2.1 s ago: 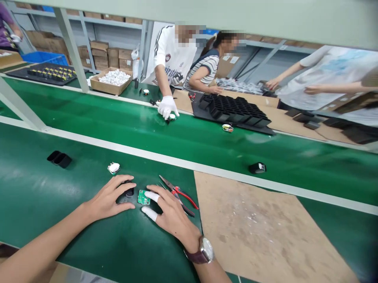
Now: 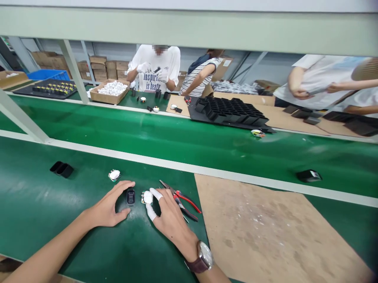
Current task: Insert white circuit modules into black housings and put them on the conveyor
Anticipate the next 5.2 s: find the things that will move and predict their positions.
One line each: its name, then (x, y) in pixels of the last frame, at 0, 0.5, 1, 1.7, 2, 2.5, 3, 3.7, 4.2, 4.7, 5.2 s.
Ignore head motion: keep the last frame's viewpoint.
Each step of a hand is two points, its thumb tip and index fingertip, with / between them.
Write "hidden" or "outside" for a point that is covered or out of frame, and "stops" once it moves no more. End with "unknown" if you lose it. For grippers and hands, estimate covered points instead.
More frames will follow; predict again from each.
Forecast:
black plastic housing: (131, 197) (133, 208) (127, 203) (130, 205) (133, 205) (125, 205) (129, 199) (129, 202) (136, 201) (139, 193) (140, 194)
white circuit module: (147, 197) (165, 204) (137, 208) (139, 206) (142, 206) (132, 206) (132, 199) (130, 202) (133, 196) hidden hidden
left hand: (128, 206)/(135, 183) (132, 216)/(137, 193) (137, 210)/(133, 194) (137, 212)/(136, 197) (139, 214)/(139, 199) (136, 213)/(136, 200) (130, 207)/(134, 206) (132, 206)/(132, 208) (131, 199)/(127, 199) (126, 186)/(122, 190) (125, 187)/(122, 191)
right hand: (152, 201)/(148, 188) (155, 202)/(153, 189) (145, 214)/(142, 200) (143, 213)/(140, 194) (143, 215)/(140, 198) (140, 214)/(134, 208) (144, 208)/(133, 199) (144, 210)/(136, 196) (168, 197)/(167, 195) (173, 198)/(165, 195) (172, 199)/(164, 197)

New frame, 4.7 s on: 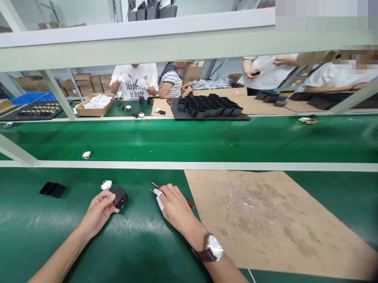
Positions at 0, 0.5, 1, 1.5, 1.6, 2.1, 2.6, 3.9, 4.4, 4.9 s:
black plastic housing: (119, 198) (119, 200) (113, 199) (93, 153) (98, 153) (174, 157) stops
white circuit module: hidden hidden hidden (93, 150) (98, 151) (174, 155) stops
black plastic housing: (56, 190) (56, 190) (56, 190) (56, 190) (56, 190) (56, 190) (56, 190) (117, 203) (119, 203) (119, 208)
white circuit module: (87, 155) (87, 155) (87, 155) (87, 155) (87, 155) (130, 158) (132, 212) (138, 210) (139, 208) (139, 206)
left hand: (116, 195)/(113, 200) (116, 196)/(114, 201) (114, 193)/(111, 199) (97, 153)/(94, 156) (98, 152)/(95, 155) (130, 161)/(134, 153) (106, 202)/(107, 187) (126, 220)/(123, 188) (121, 213)/(122, 189) (126, 219)/(125, 198)
right hand: (166, 199)/(158, 198) (165, 200)/(158, 199) (158, 204)/(150, 203) (147, 219)/(148, 224) (146, 219)/(148, 223) (145, 217)/(148, 221) (144, 217)/(147, 224) (144, 214)/(137, 200) (145, 211)/(137, 201) (146, 209)/(139, 196)

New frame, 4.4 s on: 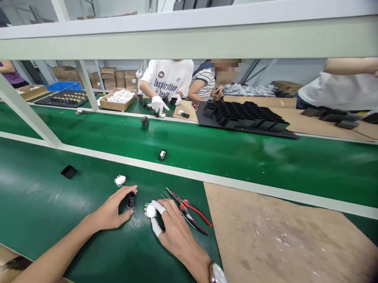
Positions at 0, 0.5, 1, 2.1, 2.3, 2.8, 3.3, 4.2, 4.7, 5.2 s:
black plastic housing: (131, 200) (131, 205) (133, 210) (136, 213) (136, 215) (134, 216) (131, 216) (136, 209) (136, 212) (138, 214)
white circuit module: (151, 211) (152, 209) (144, 214) (144, 214) (142, 214) (140, 214) (138, 215) (138, 208) (138, 211) (140, 213)
metal tweezers: (167, 200) (167, 200) (167, 200) (167, 200) (167, 200) (167, 200) (167, 200) (159, 208) (150, 210) (151, 211)
left hand: (131, 210)/(137, 187) (136, 218)/(137, 197) (141, 219)/(141, 201) (142, 220)/(144, 204) (143, 223)/(146, 206) (143, 223)/(148, 207) (139, 219)/(143, 212) (139, 220)/(143, 198) (142, 223)/(141, 203) (144, 226)/(144, 204)
right hand: (157, 214)/(150, 203) (158, 214)/(154, 199) (153, 221)/(149, 204) (150, 221)/(146, 204) (149, 223)/(146, 215) (143, 224)/(142, 214) (146, 222)/(139, 211) (171, 216)/(162, 210) (161, 219)/(153, 215) (162, 222)/(156, 225)

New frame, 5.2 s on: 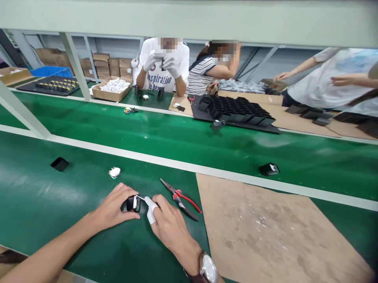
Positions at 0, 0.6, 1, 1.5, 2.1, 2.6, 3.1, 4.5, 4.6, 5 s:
black plastic housing: (133, 204) (137, 202) (136, 204) (128, 205) (127, 206) (129, 204) (128, 204) (120, 206) stops
white circuit module: (135, 203) (138, 201) (138, 202) (133, 203) (131, 204) (132, 204) (131, 203) (126, 203) stops
metal tweezers: (146, 200) (148, 203) (148, 202) (145, 203) (147, 205) (146, 204) (146, 203) (159, 199) stops
left hand: (139, 215)/(139, 195) (134, 209)/(142, 189) (134, 210)/(141, 186) (135, 210)/(141, 186) (134, 210)/(141, 191) stops
right hand: (157, 211)/(151, 214) (157, 210)/(152, 213) (158, 209)/(154, 217) (156, 211)/(151, 218) (157, 208)/(151, 208) (157, 209)/(150, 210) (156, 207)/(148, 202) (142, 212)/(133, 200) stops

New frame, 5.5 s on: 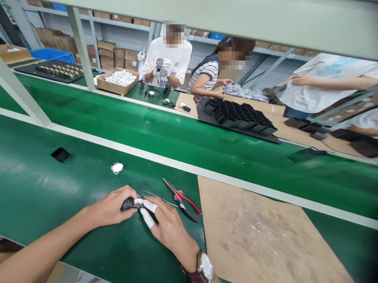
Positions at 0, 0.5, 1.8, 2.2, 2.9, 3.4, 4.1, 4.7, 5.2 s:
black plastic housing: (129, 204) (145, 213) (222, 161) stops
white circuit module: (138, 202) (149, 210) (225, 159) stops
black plastic housing: (60, 155) (60, 155) (60, 155) (72, 160) (87, 170) (105, 184) (105, 184) (105, 184) (114, 189)
white circuit module: (117, 167) (117, 167) (117, 167) (117, 167) (123, 169) (140, 198) stops
white circuit module: outside outside outside outside outside outside (107, 132) (134, 173) (129, 170)
left hand: (133, 209)/(136, 200) (134, 209)/(136, 204) (111, 151)/(109, 144) (77, 161)/(79, 153) (122, 173)/(129, 162) (128, 164)/(126, 154) (109, 134)/(104, 125) (133, 177)/(138, 162) (116, 189)/(123, 179)
right hand: (148, 210)/(142, 201) (152, 205)/(149, 195) (161, 200)/(154, 191) (152, 202)/(144, 196) (152, 203)/(147, 199) (143, 209)/(144, 199) (144, 203)/(141, 187) (157, 203)/(154, 188) (142, 206)/(142, 189)

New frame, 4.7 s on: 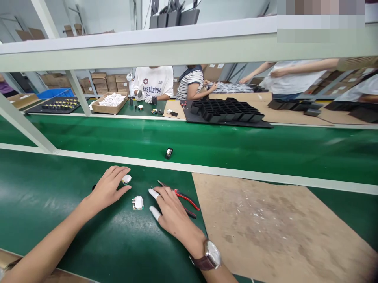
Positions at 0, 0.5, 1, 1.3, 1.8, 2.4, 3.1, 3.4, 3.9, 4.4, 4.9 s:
black plastic housing: (94, 188) (104, 192) (113, 196) (119, 198) (118, 200) (119, 197) (123, 199) (125, 200) stops
left hand: (128, 184)/(131, 170) (116, 198)/(122, 188) (128, 193)/(135, 194) (124, 191)/(131, 192) (125, 217)/(133, 198) (129, 205)/(130, 192) (130, 213)/(129, 197) (128, 213)/(131, 192) (133, 214)/(135, 196) stops
right hand: (154, 205)/(148, 191) (140, 209)/(136, 193) (139, 208)/(132, 191) (140, 207)/(133, 191) (141, 208)/(135, 192) (143, 211)/(138, 192) (145, 208)/(141, 193) (147, 205)/(141, 193) (146, 208)/(142, 191) (143, 211)/(138, 194) (142, 211)/(136, 192)

